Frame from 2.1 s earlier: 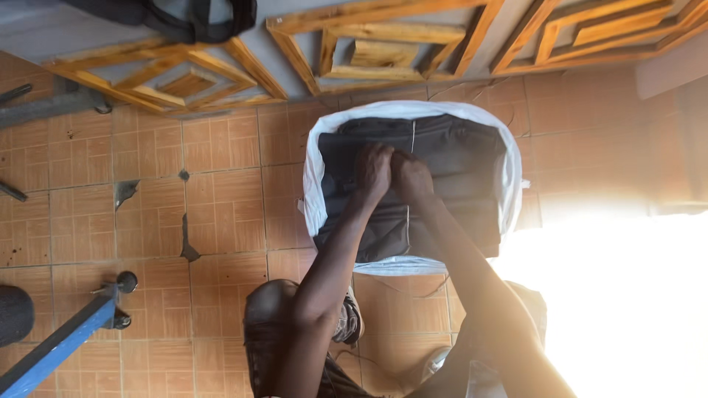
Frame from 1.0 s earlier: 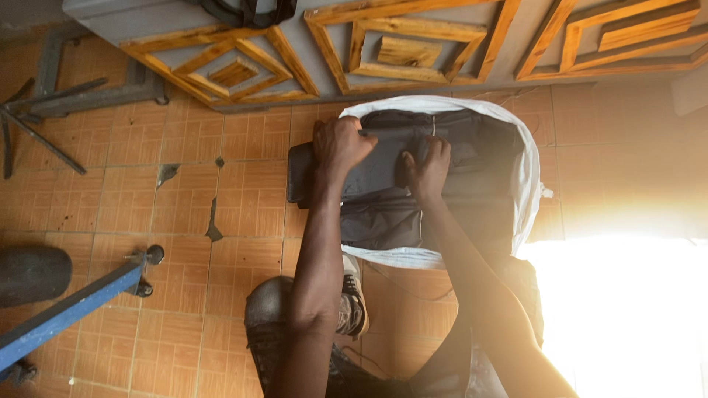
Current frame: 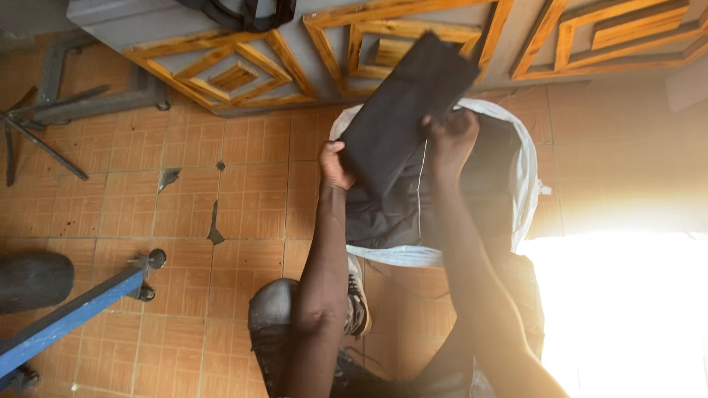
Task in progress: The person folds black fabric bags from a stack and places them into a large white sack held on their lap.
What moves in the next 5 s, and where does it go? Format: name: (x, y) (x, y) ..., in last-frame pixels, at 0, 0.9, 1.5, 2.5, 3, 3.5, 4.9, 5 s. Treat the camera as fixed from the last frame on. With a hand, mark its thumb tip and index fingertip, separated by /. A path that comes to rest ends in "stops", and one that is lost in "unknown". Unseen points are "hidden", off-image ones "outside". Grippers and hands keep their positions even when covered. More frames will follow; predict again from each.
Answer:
black fabric bag: (405, 108) (395, 163) (405, 158) (407, 144) (415, 150) (392, 134) outside hidden
left hand: (343, 145)/(355, 131) (388, 194)/(391, 198) (401, 178)/(403, 156) (383, 115)/(388, 120) (395, 100)/(392, 90) (367, 80)/(367, 97) outside unknown
right hand: (422, 113)/(463, 110) (418, 182)/(416, 163) (422, 173)/(425, 157) (428, 153)/(421, 127) (439, 95)/(434, 76) (422, 115)/(404, 89) outside unknown

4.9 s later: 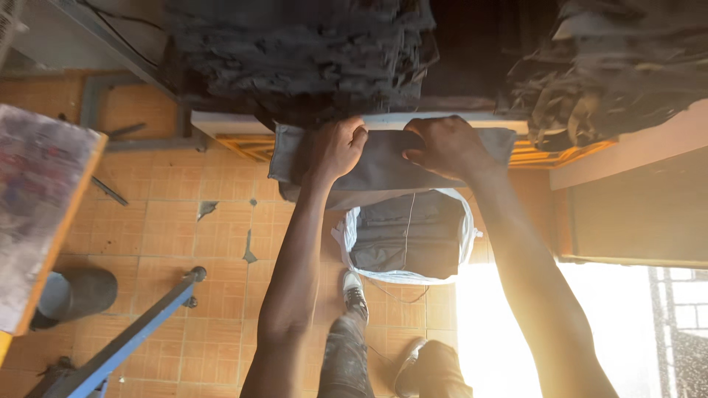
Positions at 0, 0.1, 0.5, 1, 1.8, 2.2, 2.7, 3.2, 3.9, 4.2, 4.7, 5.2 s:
black fabric bag: (385, 171) (374, 160) (348, 108) (335, 0) outside outside outside outside outside outside outside outside
left hand: (362, 131)/(362, 143) (356, 116)/(354, 128) (313, 40)/(308, 38) outside outside outside outside outside outside outside outside outside
right hand: (404, 151)/(411, 135) (412, 138)/(411, 121) (393, 50)/(401, 53) outside outside outside outside outside outside outside outside outside

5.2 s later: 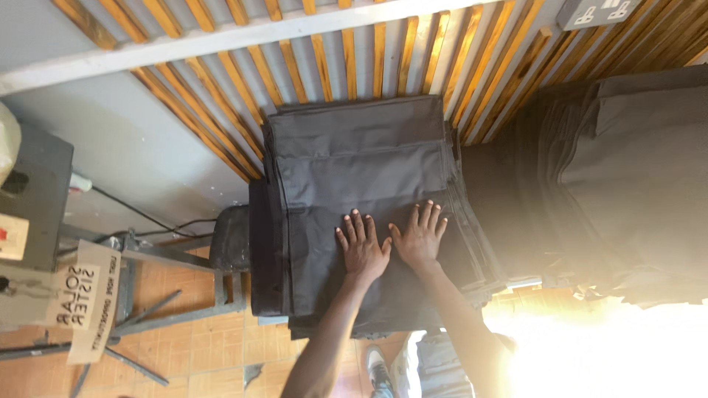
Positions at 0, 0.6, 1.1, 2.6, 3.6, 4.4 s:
left hand: (390, 242)/(368, 219) (422, 268)/(403, 250) (428, 282)/(409, 262) (483, 392)/(487, 380) (452, 367)/(451, 360) (451, 369)/(451, 362)
right hand: (391, 227)/(416, 209) (417, 258)/(425, 238) (441, 321)/(448, 275) (497, 378)/(495, 367) (467, 366)/(464, 357) (467, 372)/(463, 366)

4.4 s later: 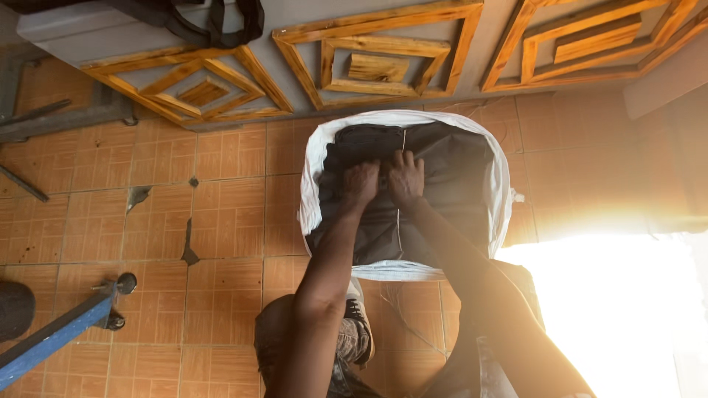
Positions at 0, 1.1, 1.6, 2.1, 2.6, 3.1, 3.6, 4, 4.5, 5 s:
black fabric bag: (393, 177) (354, 175) (398, 140) (407, 197) (406, 199) (407, 199) (394, 188) (404, 190) (389, 173) (401, 178)
left hand: (374, 177)/(377, 171) (325, 147)/(329, 157) (365, 142)/(355, 141) (390, 208)/(395, 192) (389, 199)/(390, 188) (383, 177)/(384, 182) (363, 152)/(369, 157) (381, 153)/(383, 142) (355, 136)/(357, 143) (388, 154)/(377, 130)
right hand: (393, 176)/(390, 169) (390, 161)/(391, 157) (414, 150)/(410, 135) (398, 204)/(398, 205) (410, 197)/(421, 201) (414, 184)/(423, 187) (408, 188)/(404, 174) (418, 156)/(414, 138) (393, 200)/(386, 147) (422, 123)/(422, 114)

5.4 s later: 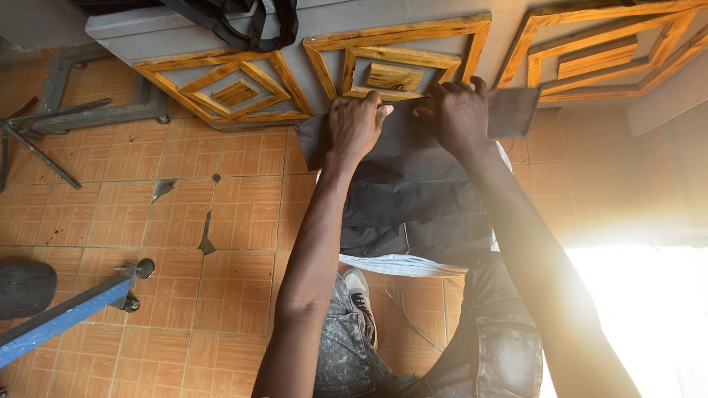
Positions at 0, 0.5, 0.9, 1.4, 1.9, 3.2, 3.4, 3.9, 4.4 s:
black fabric bag: (409, 155) (400, 140) (377, 99) outside hidden outside outside outside outside
left hand: (385, 108)/(377, 108) (380, 85)/(363, 101) (345, 58)/(345, 50) outside unknown
right hand: (420, 110)/(430, 99) (436, 78)/(434, 91) (395, 56)/(403, 55) outside unknown

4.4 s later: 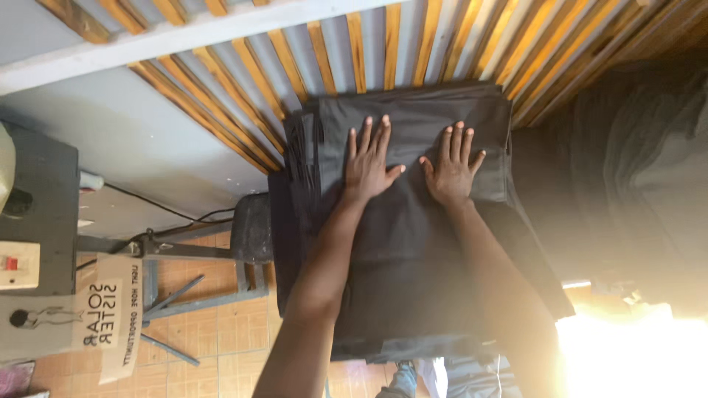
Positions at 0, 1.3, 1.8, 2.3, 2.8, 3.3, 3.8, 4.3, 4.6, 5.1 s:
black fabric bag: (415, 216) (415, 210) (409, 206) (415, 210) (411, 199) (408, 206) stops
left hand: (403, 171)/(388, 123) (386, 176)/(358, 145) (388, 169)/(361, 138) (418, 199)/(393, 161) (421, 221)/(403, 186) (439, 288)/(424, 256) (440, 297)/(429, 266) (442, 299)/(428, 267) (443, 299)/(429, 267) (446, 294)/(428, 268)
right hand: (418, 159)/(448, 129) (447, 170)/(475, 148) (442, 158)/(461, 133) (428, 201)/(453, 175) (419, 221)/(440, 199) (431, 272)/(452, 240) (435, 283)/(453, 253) (439, 282)/(458, 255) (444, 288)/(462, 262) (453, 343)/(468, 307)

